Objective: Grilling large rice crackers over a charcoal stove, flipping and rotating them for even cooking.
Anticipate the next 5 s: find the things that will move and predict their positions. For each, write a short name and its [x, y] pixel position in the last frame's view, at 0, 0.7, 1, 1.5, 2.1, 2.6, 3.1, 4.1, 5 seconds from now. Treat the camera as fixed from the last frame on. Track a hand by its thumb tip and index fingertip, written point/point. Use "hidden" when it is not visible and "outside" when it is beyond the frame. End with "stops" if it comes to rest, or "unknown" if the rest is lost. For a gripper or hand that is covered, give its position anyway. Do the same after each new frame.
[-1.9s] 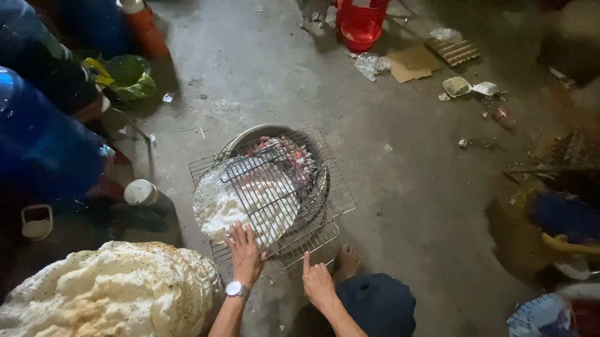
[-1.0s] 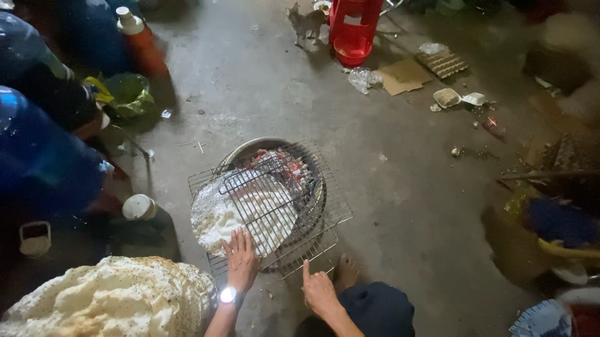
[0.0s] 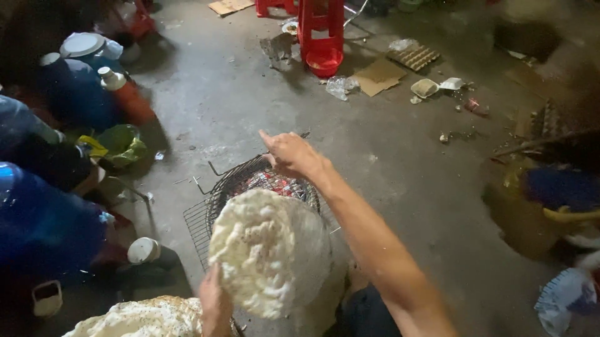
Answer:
large round white rice cracker: [270, 253] [264, 239] [263, 238] [263, 238] [263, 238] [260, 241] [259, 222] [239, 238] [238, 235]
small wire grill rack with handle: [258, 164] [273, 227] [274, 227] [272, 227] [271, 228] [271, 229] [267, 205] [258, 215] [276, 224]
left hand: [217, 265]/[217, 268] [242, 281]/[245, 281] [242, 297]/[245, 293] [245, 298]/[232, 288] [253, 288]/[236, 267] [241, 286]/[241, 256] [248, 244]/[249, 233] [216, 268]/[221, 266] [232, 299]/[224, 294]
right hand: [269, 161]/[264, 128] [312, 295]/[308, 269] [316, 293]/[310, 269] [314, 293]/[309, 269] [310, 294]/[307, 271] [308, 296]/[307, 273] [308, 239]/[306, 217] [301, 261]/[293, 237] [320, 289]/[315, 265]

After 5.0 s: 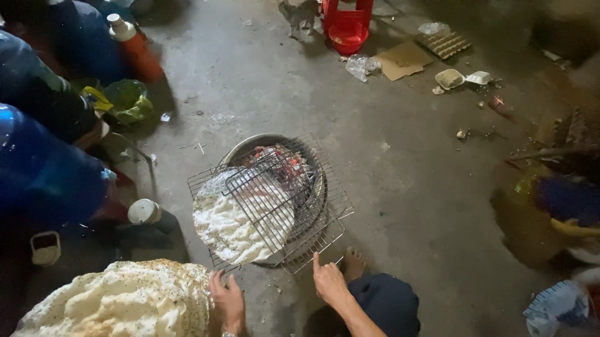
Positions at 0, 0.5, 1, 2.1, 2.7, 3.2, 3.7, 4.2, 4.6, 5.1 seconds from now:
large round white rice cracker: [244, 215] [244, 215] [241, 216] [235, 199] [270, 217] [261, 217] stops
small wire grill rack with handle: [282, 208] [280, 207] [280, 208] [271, 181] [262, 154] [280, 205] [281, 207] stops
left hand: [232, 278]/[224, 271] [263, 270]/[240, 249] [267, 263]/[244, 235] [240, 221]/[246, 208] [231, 245]/[232, 246] [232, 258]/[234, 253] [243, 277]/[230, 266] [267, 269]/[246, 242] [266, 267]/[248, 236] [257, 266]/[248, 234]
right hand: [321, 277]/[318, 253] [319, 276]/[317, 252] [318, 278]/[314, 254] [317, 223]/[314, 193] [277, 152]/[271, 126] [310, 279]/[312, 250] [311, 277]/[313, 254] stops

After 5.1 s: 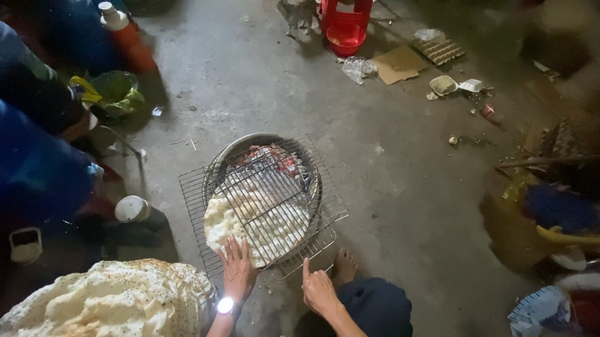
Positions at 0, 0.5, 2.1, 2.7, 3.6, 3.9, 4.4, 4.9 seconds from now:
large round white rice cracker: [256, 218] [256, 218] [274, 231] [268, 233] [252, 232] stops
small wire grill rack with handle: [277, 212] [277, 212] hidden [296, 201] [276, 207] stops
left hand: [251, 268]/[243, 236] [246, 266]/[244, 236] [241, 258]/[243, 253] [240, 274]/[233, 272] [271, 288]/[245, 261] [271, 287]/[250, 259] [266, 285]/[249, 258] [262, 283]/[252, 258]
right hand: [303, 285]/[308, 260] [304, 283]/[308, 260] [341, 145]/[329, 123] [337, 270]/[337, 242] [315, 276]/[313, 251] stops

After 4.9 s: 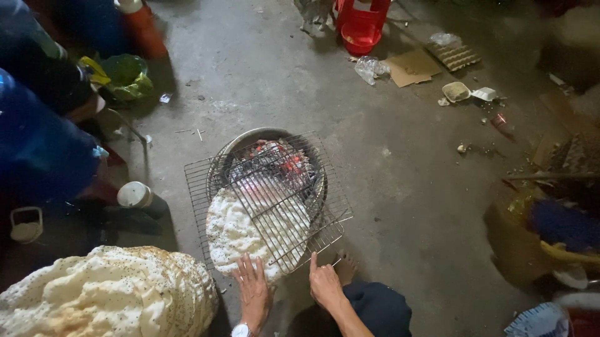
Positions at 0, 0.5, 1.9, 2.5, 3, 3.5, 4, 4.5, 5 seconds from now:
large round white rice cracker: [257, 229] [253, 232] [255, 225] [265, 238] [256, 234] [283, 225] [264, 225] stops
small wire grill rack with handle: [282, 207] [279, 209] hidden [300, 207] [282, 208] [262, 152] [282, 206] [283, 213] [282, 211]
left hand: [265, 282]/[257, 257] [261, 278]/[256, 256] [270, 266]/[261, 254] [269, 274]/[258, 255] [262, 270]/[264, 253] [248, 248]/[250, 242] [229, 252]/[238, 252] [229, 281]/[229, 277] [246, 280]/[226, 263]

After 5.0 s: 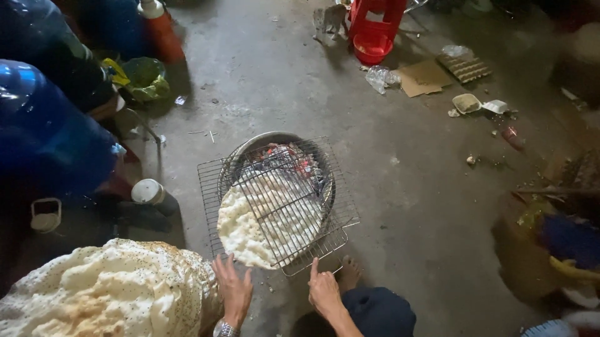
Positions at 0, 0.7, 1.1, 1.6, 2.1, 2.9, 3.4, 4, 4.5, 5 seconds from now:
large round white rice cracker: [269, 220] [270, 222] [271, 207] [271, 215] [254, 219] [253, 218] [254, 219] [250, 217] [274, 206] [282, 217]
small wire grill rack with handle: [288, 207] [288, 209] [291, 185] [269, 147] [287, 203] [287, 205] [287, 205] [283, 199] [279, 145] [287, 192]
left hand: [250, 271]/[232, 253] [249, 266]/[251, 238] [256, 231]/[261, 219] [237, 237]/[221, 239] [214, 236]/[215, 236] [263, 271]/[252, 241] [255, 262]/[253, 238] [250, 253]/[258, 234] [249, 233]/[247, 223] [265, 251]/[272, 248]
right hand: [311, 282]/[317, 259] [311, 284]/[318, 262] [331, 249]/[328, 222] [321, 134]/[314, 106] [314, 278]/[320, 252] [309, 279]/[315, 257] [309, 279]/[316, 258] [313, 271]/[319, 246] [320, 128]/[320, 106] [315, 261]/[319, 236]

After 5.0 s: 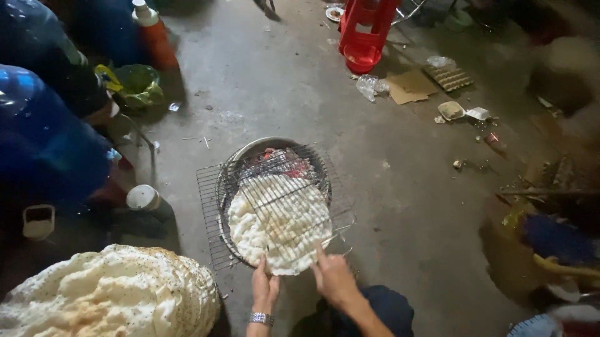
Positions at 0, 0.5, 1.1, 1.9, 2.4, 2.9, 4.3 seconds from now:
large round white rice cracker: [280, 224] [280, 225] [280, 228] [279, 228] [278, 228] [284, 215] [258, 216]
small wire grill rack with handle: [286, 198] [285, 209] [283, 212] [283, 212] [284, 212] [296, 190] [286, 210]
left hand: [263, 259]/[270, 255] [255, 277]/[252, 274] [254, 274]/[255, 248] [263, 273]/[255, 245] [255, 273]/[254, 245] [262, 240]/[272, 226] [244, 273]/[249, 274]
right hand: [315, 267]/[318, 242] [308, 283]/[316, 259] [308, 284]/[315, 263] [307, 285]/[313, 263] [307, 285]/[313, 264] [331, 240]/[325, 215] [309, 284]/[315, 262]

